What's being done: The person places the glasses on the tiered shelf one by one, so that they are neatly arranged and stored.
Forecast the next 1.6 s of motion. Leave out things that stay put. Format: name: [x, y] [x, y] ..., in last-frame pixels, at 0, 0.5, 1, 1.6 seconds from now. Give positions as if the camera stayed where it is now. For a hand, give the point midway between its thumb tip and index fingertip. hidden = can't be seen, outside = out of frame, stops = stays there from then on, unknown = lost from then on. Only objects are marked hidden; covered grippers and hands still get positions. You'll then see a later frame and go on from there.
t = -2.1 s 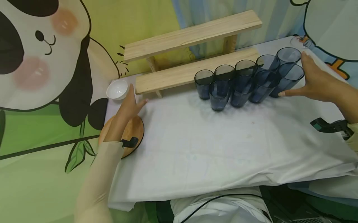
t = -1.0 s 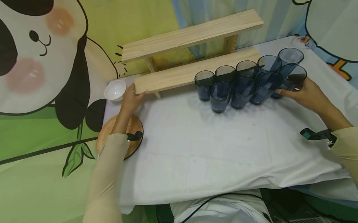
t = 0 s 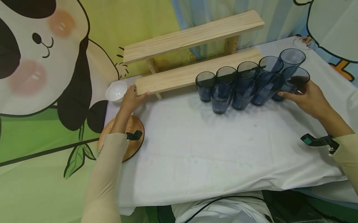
tall blue translucent glass: [291, 84] [294, 85] [306, 71] [296, 50]
right hand: [286, 84] [291, 84] [302, 72] [291, 50]

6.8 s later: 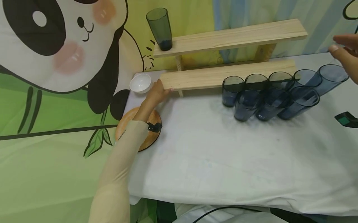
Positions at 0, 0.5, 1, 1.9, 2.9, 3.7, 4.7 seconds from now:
tall blue translucent glass: [327, 81] [327, 81] [328, 79] [329, 81] [336, 89] [355, 66] [294, 36]
right hand: [340, 36] [340, 67] [323, 79] [323, 80] [330, 91] [354, 62] [286, 39]

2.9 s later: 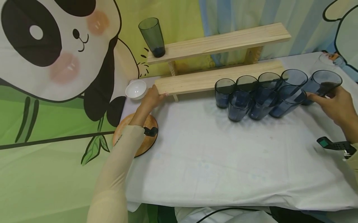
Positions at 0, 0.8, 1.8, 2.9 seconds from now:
tall blue translucent glass: [320, 87] [334, 64] [275, 39] [208, 31]
right hand: [317, 88] [335, 60] [270, 42] [205, 29]

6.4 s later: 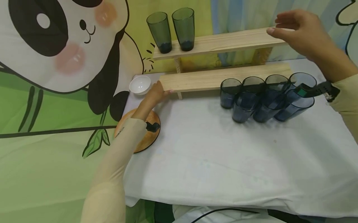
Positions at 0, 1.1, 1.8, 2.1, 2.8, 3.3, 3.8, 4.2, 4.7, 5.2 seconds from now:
tall blue translucent glass: [296, 89] [297, 89] [301, 89] [303, 90] [303, 89] [304, 89] [304, 89] [312, 84] [323, 63] [309, 44]
right hand: [274, 23] [308, 77] unknown

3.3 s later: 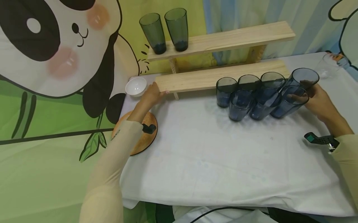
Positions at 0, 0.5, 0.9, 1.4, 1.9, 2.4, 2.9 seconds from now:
tall blue translucent glass: [298, 85] [298, 85] [306, 80] [315, 59] [300, 41] [265, 27] hidden
right hand: [295, 85] [295, 87] [303, 81] [311, 63] [297, 44] [261, 32] unknown

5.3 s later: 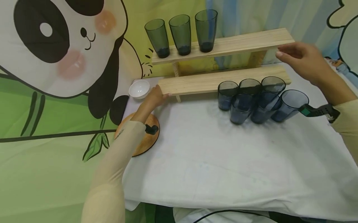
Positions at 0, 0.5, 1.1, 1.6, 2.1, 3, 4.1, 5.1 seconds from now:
tall blue translucent glass: [289, 106] [289, 106] [289, 106] [290, 106] [290, 106] [290, 106] [306, 58] [250, 28]
right hand: [280, 50] [294, 83] [288, 104] [286, 107] [286, 108] [286, 108] [303, 59] [247, 31]

